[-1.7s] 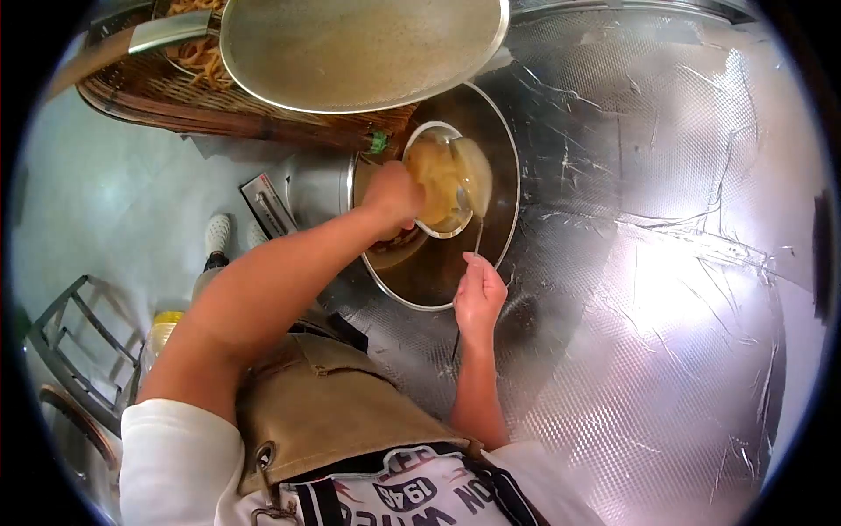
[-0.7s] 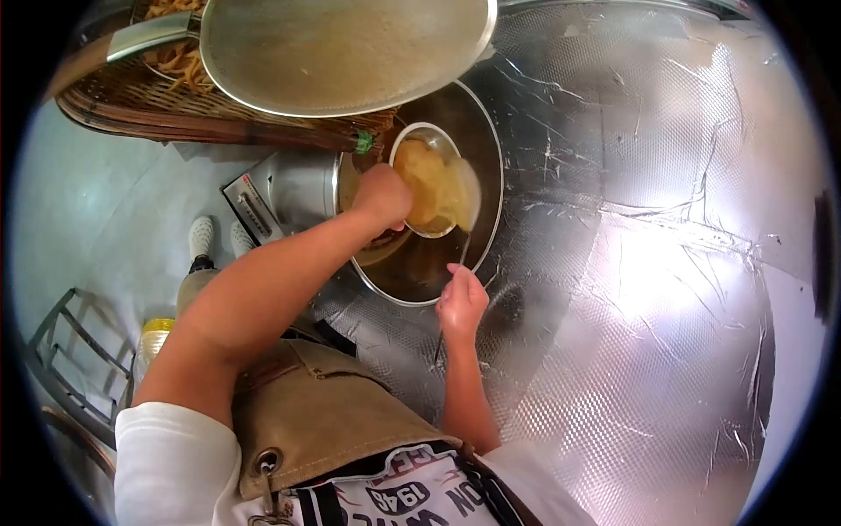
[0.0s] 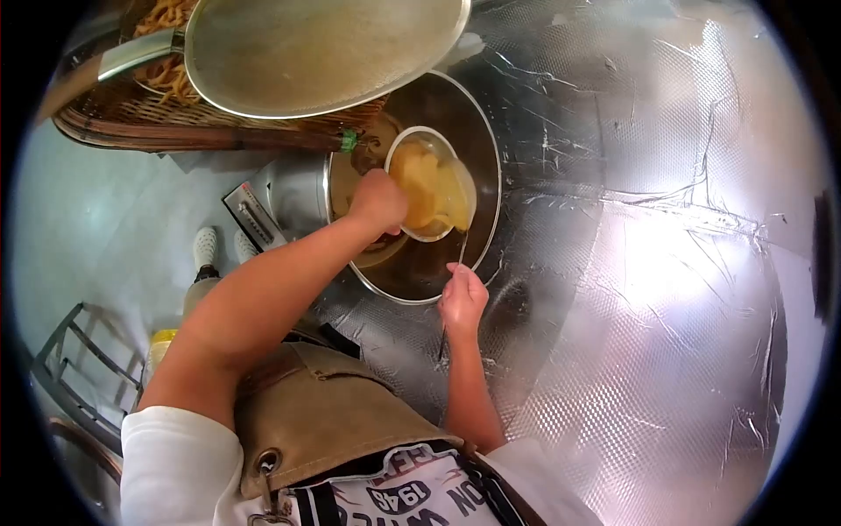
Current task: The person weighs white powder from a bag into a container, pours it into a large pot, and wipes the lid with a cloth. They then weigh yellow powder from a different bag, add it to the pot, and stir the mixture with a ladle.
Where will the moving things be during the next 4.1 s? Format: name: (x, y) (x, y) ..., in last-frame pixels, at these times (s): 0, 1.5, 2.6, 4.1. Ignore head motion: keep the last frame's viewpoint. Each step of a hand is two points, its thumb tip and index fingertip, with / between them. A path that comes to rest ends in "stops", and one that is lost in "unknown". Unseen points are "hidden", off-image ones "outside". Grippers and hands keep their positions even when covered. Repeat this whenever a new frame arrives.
round steel bowl: (423, 184) (423, 198) (351, 228) (317, 255)
long-handled steel ladle: (459, 201) (486, 167) (394, 223) (396, 159)
left hand: (397, 197)/(393, 204) (386, 219)/(378, 227) (328, 273)/(322, 275) (303, 305)/(299, 301)
right hand: (463, 271)/(451, 270) (498, 218)/(490, 224) (398, 269)/(392, 268) (384, 191)/(384, 194)

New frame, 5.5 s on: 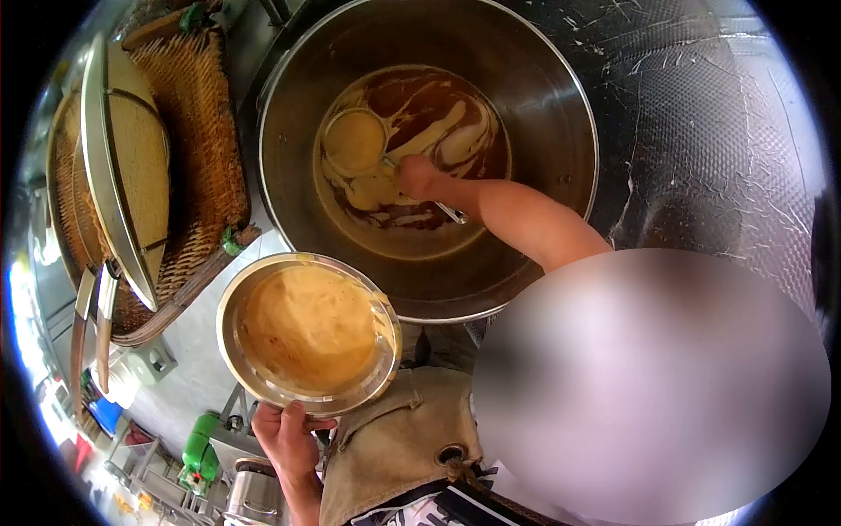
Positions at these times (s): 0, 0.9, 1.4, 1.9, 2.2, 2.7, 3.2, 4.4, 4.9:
round steel bowl: (309, 334) (300, 340) (300, 338) (333, 313) (365, 283) (376, 212) (354, 201) (349, 217) (362, 228)
long-handled steel ladle: (360, 145) (358, 190) (385, 214) (399, 194) (440, 88) (410, 185) (402, 204) (427, 230) (446, 233)
left hand: (292, 402)/(301, 389) (289, 407)/(295, 398) (290, 408)/(294, 396) (298, 384)/(309, 375) (310, 342)/(325, 336) (348, 242)/(360, 242) (346, 233)/(351, 245) (357, 259)/(349, 254) (347, 253)/(357, 252)
right hand: (405, 181)/(408, 177) (422, 202)/(424, 199) (447, 215)/(450, 212) (459, 200)/(462, 198) (512, 160)/(513, 163) (472, 282)/(467, 302) (452, 307)/(451, 330) (470, 329)/(463, 348) (482, 331)/(469, 352)

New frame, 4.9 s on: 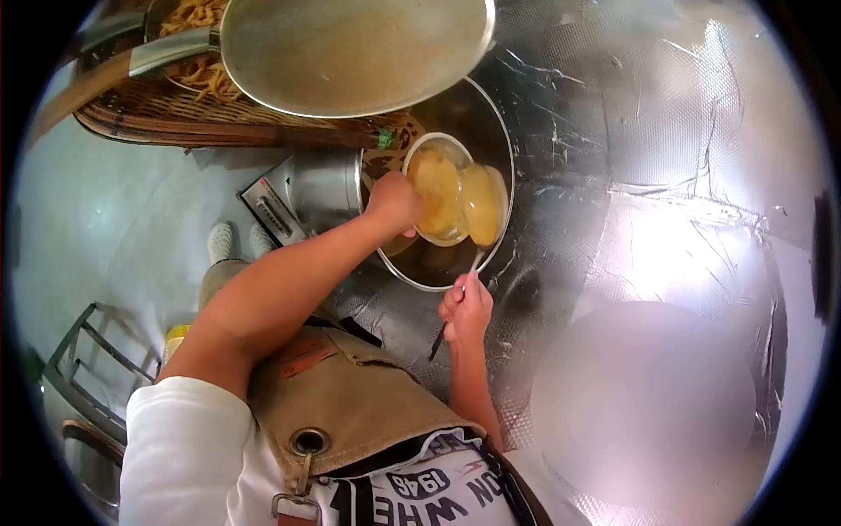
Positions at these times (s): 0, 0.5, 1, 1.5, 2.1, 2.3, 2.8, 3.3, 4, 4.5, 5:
round steel bowl: (438, 189) (442, 189) (448, 188) (448, 189) (451, 184) (448, 191) (404, 223) (370, 225) (373, 235) (350, 246) (334, 247)
long-handled steel ladle: (482, 212) (474, 216) (479, 214) (481, 217) (505, 223) (526, 206) (475, 181) (430, 194) (424, 174) (403, 142) (386, 129)
left hand: (421, 197)/(409, 203) (428, 191)/(413, 201) (425, 195)/(416, 202) (428, 201)/(414, 204) (422, 191)/(413, 197) (411, 200)/(405, 207) (379, 251)/(369, 254) (346, 266)/(338, 266) (359, 270)/(351, 271) (341, 287)/(334, 285) (330, 290)/(322, 286)
right hand: (476, 271)/(461, 285) (468, 271)/(455, 284) (473, 269)/(460, 284) (473, 275)/(460, 289) (479, 267)/(465, 268) (504, 255)/(491, 260) (491, 219)/(488, 225) (414, 231)/(414, 231) (410, 215)/(407, 216) (398, 194)/(399, 194) (403, 159)/(397, 164)

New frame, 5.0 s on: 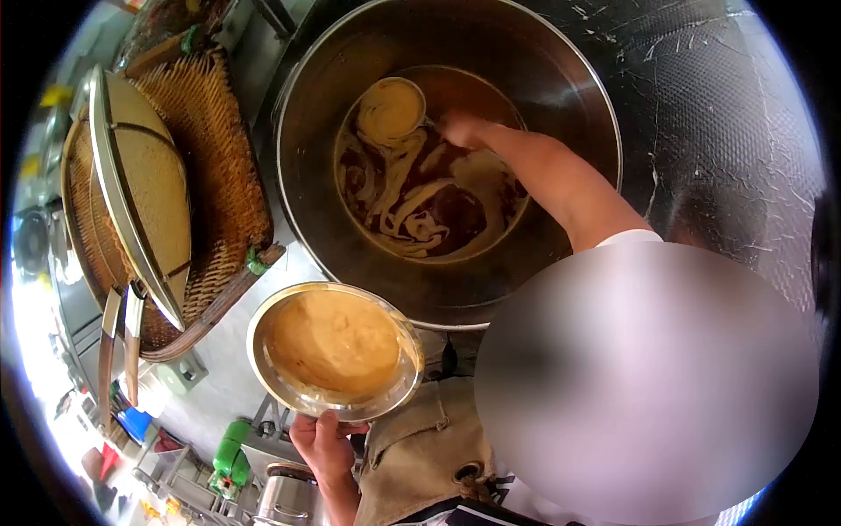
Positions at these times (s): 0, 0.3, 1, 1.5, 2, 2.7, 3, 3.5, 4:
round steel bowl: (335, 351) (332, 352) (325, 350) (324, 352) (333, 351) (389, 278) (397, 234) (374, 252) (372, 261)
long-handled steel ladle: (397, 110) (384, 126) (372, 177) (393, 211) (432, 230) (446, 77) (435, 198) (441, 223) (440, 240)
left hand: (328, 410)/(332, 398) (325, 410)/(327, 396) (317, 410)/(321, 398) (320, 413)/(323, 402) (322, 413)/(329, 402) (349, 343)/(363, 336) (371, 278)/(384, 279) (369, 276)/(375, 290) (369, 281)/(379, 298)
right hand: (440, 127)/(444, 134) (430, 130)/(435, 137) (422, 172)/(427, 171) (437, 195)/(448, 194) (478, 214)/(484, 212) (552, 157)/(558, 159) (535, 282)/(532, 280) (505, 313)/(506, 336) (502, 327)/(501, 350)

